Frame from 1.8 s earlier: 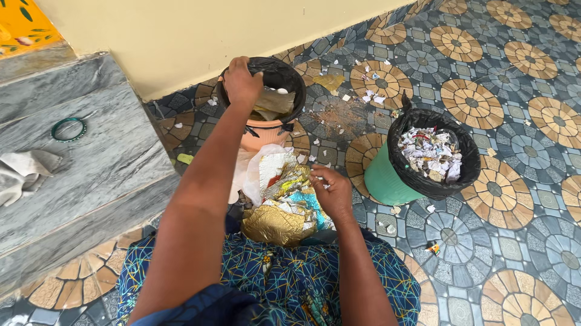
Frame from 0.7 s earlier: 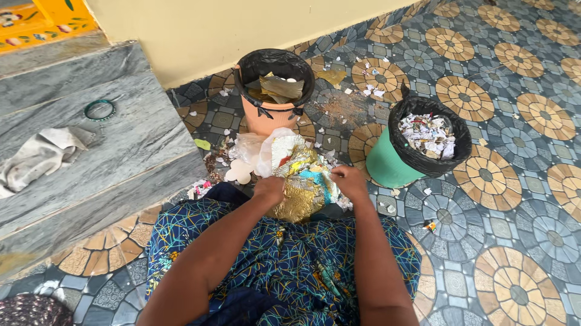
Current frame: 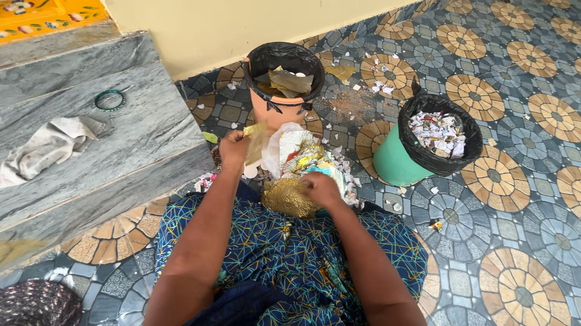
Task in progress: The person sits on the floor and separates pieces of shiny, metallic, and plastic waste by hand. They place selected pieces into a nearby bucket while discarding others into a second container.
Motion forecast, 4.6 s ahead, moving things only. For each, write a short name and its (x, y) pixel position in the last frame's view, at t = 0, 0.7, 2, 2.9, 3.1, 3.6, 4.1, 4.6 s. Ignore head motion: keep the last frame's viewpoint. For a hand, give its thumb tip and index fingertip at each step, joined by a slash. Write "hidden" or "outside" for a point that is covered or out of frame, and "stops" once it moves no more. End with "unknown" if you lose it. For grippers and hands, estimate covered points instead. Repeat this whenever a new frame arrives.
gold and silver foil sheets: (255, 142) (259, 147) (271, 140) (275, 148) (278, 149) (303, 160) (268, 144) (273, 145)
left hand: (250, 138)/(249, 136) (259, 143)/(259, 141) (252, 134)/(254, 131) (261, 141)/(264, 139) (265, 143)/(268, 140) (298, 159)/(297, 157) (261, 143)/(263, 140) (261, 142)/(263, 138)
right hand: (301, 192)/(300, 181) (296, 191)/(300, 191) (279, 203)/(266, 192) (300, 193)/(298, 178) (301, 178)/(301, 181) (302, 176)/(301, 169) (302, 196)/(305, 176) (316, 183)/(314, 184)

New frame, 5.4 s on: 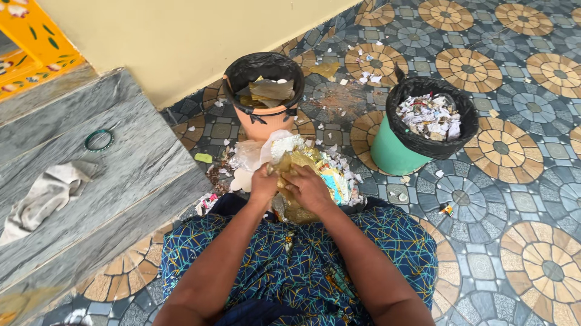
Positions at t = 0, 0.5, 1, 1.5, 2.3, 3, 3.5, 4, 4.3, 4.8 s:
gold and silver foil sheets: (292, 169) (265, 112) (266, 94) (273, 98) (259, 98) stops
crinkled gold and silver foil sheets: hidden (303, 205) (303, 205) (303, 205) (303, 205) (299, 187) (265, 160) (283, 171) (293, 178) (266, 160)
left hand: (279, 170)/(281, 160) (236, 119)/(236, 110) (271, 108)/(271, 103) (275, 102)/(269, 90) (285, 190)/(282, 185) (304, 193)/(286, 159) (265, 165)/(268, 154) (287, 179)/(285, 164) (290, 184)/(294, 168) (269, 168)/(266, 157)
right hand: (289, 188)/(285, 176) (325, 166)/(326, 157) (326, 167)/(328, 155) (324, 169)/(327, 159) (318, 196)/(324, 193) (311, 184)/(311, 182) (307, 194)/(308, 182) (304, 185)/(305, 185) (297, 180)/(294, 177) (292, 200)/(298, 197)

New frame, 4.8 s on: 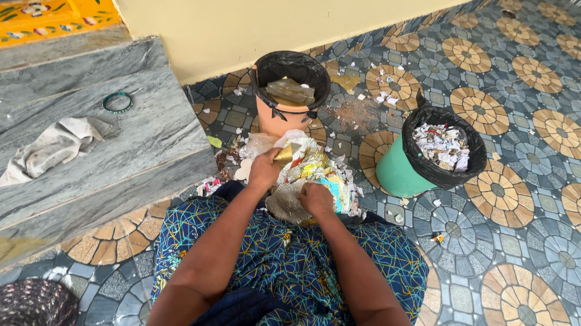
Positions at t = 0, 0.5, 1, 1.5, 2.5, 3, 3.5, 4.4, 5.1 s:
crinkled gold and silver foil sheets: (284, 154) (307, 169) (285, 153) (288, 157) (298, 160) (290, 164) (294, 169) (315, 169) (318, 173)
left hand: (283, 162)/(282, 150) (306, 186)/(309, 159) (274, 160)/(280, 146) (276, 163)/(282, 149) (302, 165)/(296, 157) (282, 161)/(286, 159) (280, 158)/(282, 154) (323, 185)/(310, 163) (326, 199)/(315, 170)
right hand: (298, 198)/(304, 196) (313, 176)/(312, 177) (300, 189)/(308, 181) (304, 181)/(306, 180) (294, 182)/(296, 184) (291, 189)/(291, 188) (313, 172)/(313, 168) (312, 179)/(314, 180) (319, 171)/(316, 174)

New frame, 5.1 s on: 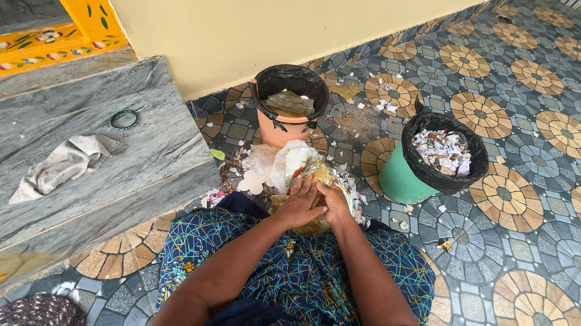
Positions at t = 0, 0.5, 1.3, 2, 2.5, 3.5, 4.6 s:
crinkled gold and silver foil sheets: (318, 183) (311, 187) (308, 189) (308, 189) (294, 157) (299, 90) (279, 108)
left hand: (326, 209)/(315, 180) (302, 183)/(298, 167) (299, 187)/(301, 183) (295, 185)/(299, 184) (280, 156)/(285, 156) (283, 112)/(277, 119) (295, 121)/(293, 117)
right hand: (319, 181)/(317, 184) (318, 181)/(319, 180) (316, 184)/(315, 180) (321, 192)/(315, 179) (319, 181)/(317, 177) (329, 176)/(325, 172) (340, 172)/(334, 168)

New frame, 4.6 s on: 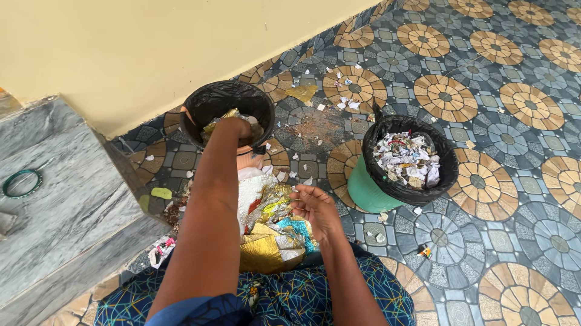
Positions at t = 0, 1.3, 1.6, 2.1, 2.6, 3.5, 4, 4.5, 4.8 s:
square gold foil sheets: (261, 249) (264, 243) (264, 225) (255, 198) (268, 205) (289, 192) (278, 197) (278, 193) (277, 188)
left hand: (251, 136)/(249, 131) (255, 237)/(254, 221) (254, 210)/(253, 210) (246, 196)/(248, 198) (247, 199)/(247, 194) (231, 192)/(225, 183) (246, 199)/(251, 192) (237, 191)/(240, 191) (239, 190)/(241, 190)
right hand: (303, 192)/(297, 188) (285, 211)/(285, 203) (288, 207)/(287, 200) (278, 210)/(285, 189) (282, 203)/(281, 200) (308, 190)/(309, 189) (296, 197)/(294, 192) (304, 194)/(304, 193) (313, 192)/(312, 184)

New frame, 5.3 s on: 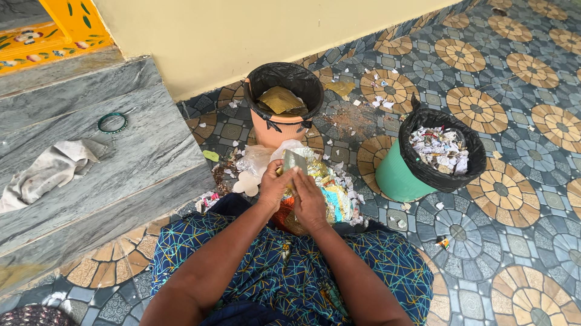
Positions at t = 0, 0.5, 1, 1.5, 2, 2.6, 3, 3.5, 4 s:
square gold foil sheets: (294, 165) (295, 83) (291, 108) (296, 59) (286, 100) stops
orange foil piece: (285, 215) (285, 215) (285, 215) (285, 215) (285, 215) (285, 215) (292, 205) (293, 206) (265, 168)
left hand: (292, 169)/(288, 163) (272, 94)/(264, 74) (280, 96)/(287, 93) (292, 75)/(297, 72) (288, 94)/(288, 86) (283, 191)/(285, 185) (290, 204)/(290, 195) (288, 195)/(289, 196) (250, 158)/(246, 152)
right hand: (294, 188)/(294, 171) (324, 170)/(331, 157) (335, 163)/(340, 153) (337, 161)/(343, 149) (341, 163)/(345, 154) (334, 179)/(335, 168) (329, 204)/(330, 197) (306, 206)/(309, 196) (327, 184)/(328, 184)

